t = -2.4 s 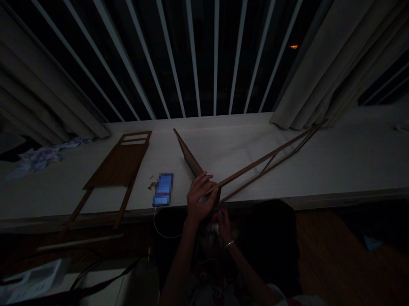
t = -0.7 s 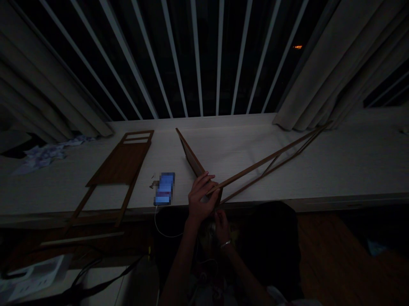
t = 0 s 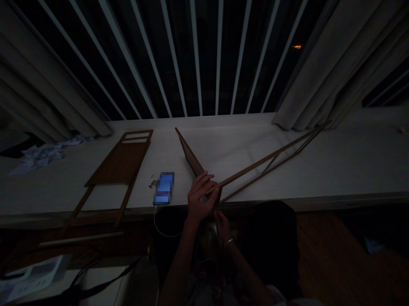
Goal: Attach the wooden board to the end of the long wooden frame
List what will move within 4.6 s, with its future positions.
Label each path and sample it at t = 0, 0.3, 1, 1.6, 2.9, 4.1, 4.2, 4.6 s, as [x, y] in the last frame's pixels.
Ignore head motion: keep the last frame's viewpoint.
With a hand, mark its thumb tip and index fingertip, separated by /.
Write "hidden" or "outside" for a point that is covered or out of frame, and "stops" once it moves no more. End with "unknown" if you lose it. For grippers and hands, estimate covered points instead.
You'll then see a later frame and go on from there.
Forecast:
right hand: [216, 214]/[212, 214] [218, 214]/[214, 213] [218, 214]/[214, 211] [219, 213]/[215, 213] [217, 211]/[214, 213] [219, 207]/[219, 215] [220, 206]/[219, 215] [216, 209]/[219, 216]

